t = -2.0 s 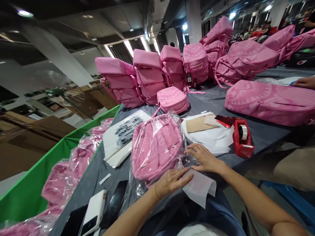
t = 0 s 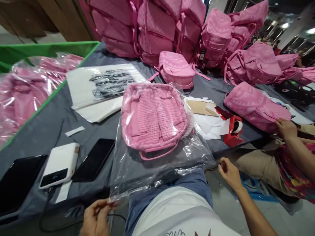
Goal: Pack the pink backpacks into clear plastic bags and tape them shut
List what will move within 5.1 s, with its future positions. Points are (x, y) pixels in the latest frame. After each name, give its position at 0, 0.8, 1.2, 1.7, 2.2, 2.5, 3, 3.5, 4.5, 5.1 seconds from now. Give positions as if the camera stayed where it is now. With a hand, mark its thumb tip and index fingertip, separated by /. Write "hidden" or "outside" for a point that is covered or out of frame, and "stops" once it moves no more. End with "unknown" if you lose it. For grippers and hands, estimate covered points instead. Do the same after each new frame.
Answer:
clear plastic bag: (155, 138) (154, 132) (156, 133) (154, 123) (153, 123) (157, 122) (155, 124) (154, 122) (154, 123) (149, 123)
strip of clear tape: hidden hidden hidden hidden hidden hidden hidden (240, 134) (192, 133) (173, 129)
left hand: (104, 200)/(100, 203) (103, 173)/(107, 176) (110, 188)/(119, 181) (106, 158)/(111, 159) (158, 149)/(151, 146) (151, 145)/(149, 149) (152, 141)/(148, 146) (155, 143)/(149, 146) (152, 140)/(147, 146) (152, 140)/(148, 145)
right hand: (218, 163)/(220, 163) (208, 142)/(208, 147) (210, 155)/(207, 155) (207, 130)/(205, 134) (206, 131)/(206, 134) (208, 131)/(207, 134) (215, 132)/(215, 134) (239, 132)/(238, 139) (193, 136)/(196, 139) (172, 133)/(177, 129)

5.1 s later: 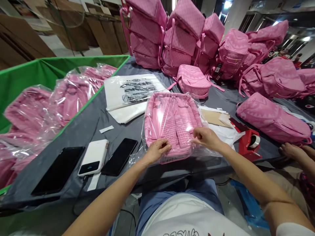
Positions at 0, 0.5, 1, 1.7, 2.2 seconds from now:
strip of clear tape: (190, 136) (186, 142) hidden hidden hidden
strip of clear tape: hidden hidden hidden (259, 159) (186, 143)
left hand: (171, 145)/(167, 149) (152, 148)/(150, 150) (152, 147)/(151, 150) (150, 148)/(148, 150) (153, 145)/(152, 148)
right hand: (189, 140)/(194, 137) (187, 150)/(193, 144) unknown

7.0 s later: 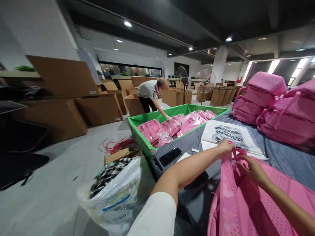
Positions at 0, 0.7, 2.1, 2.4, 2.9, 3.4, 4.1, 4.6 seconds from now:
pink backpack: (256, 200) (265, 208) outside outside (264, 230) outside (250, 230) (252, 235)
left hand: (239, 147)/(235, 146) (224, 144)/(225, 152) (260, 156)/(257, 158) (265, 167)/(264, 158) (304, 213)/(307, 204) outside (274, 211)/(260, 216) (250, 174)/(253, 167)
right hand: (237, 160)/(236, 158) (232, 160)/(230, 166) outside outside outside outside (278, 185)/(283, 175) (281, 198)/(284, 189)

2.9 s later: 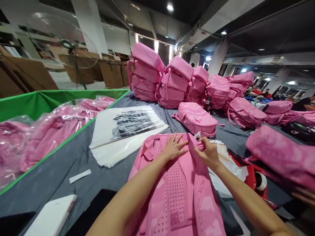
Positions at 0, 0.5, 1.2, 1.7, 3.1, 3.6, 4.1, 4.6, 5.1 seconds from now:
pink backpack: (175, 187) (180, 191) (171, 189) (171, 197) (176, 196) (175, 195) (166, 199) (168, 190) (168, 179)
left hand: (188, 150)/(188, 142) (203, 144)/(205, 144) (173, 175)/(168, 185) (159, 149)/(159, 142) (181, 162)/(175, 149) (175, 158)/(173, 147) (170, 154)/(168, 144) (165, 147)/(165, 146) (182, 218)/(177, 224)
right hand: (194, 146)/(197, 147) (205, 137)/(210, 137) (176, 142)/(177, 133) (179, 151)/(179, 144) (155, 145)/(150, 141) (149, 144)/(145, 143) (183, 144)/(182, 139) (170, 190)/(162, 178) (171, 190)/(162, 182)

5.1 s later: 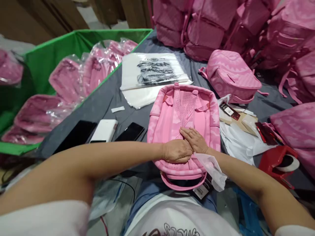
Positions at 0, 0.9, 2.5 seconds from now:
pink backpack: (184, 131) (187, 131) (174, 135)
left hand: (190, 161)/(185, 162) (187, 141)/(189, 125) (190, 122)/(184, 105)
right hand: (184, 140)/(178, 131) (176, 168)/(178, 166) (166, 57)/(166, 58)

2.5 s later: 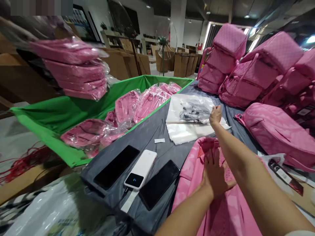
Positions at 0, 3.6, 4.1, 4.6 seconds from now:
pink backpack: (214, 193) (235, 199) outside outside
clear plastic bag: (193, 109) (251, 203) outside outside
right hand: (214, 107)/(212, 107) outside outside outside

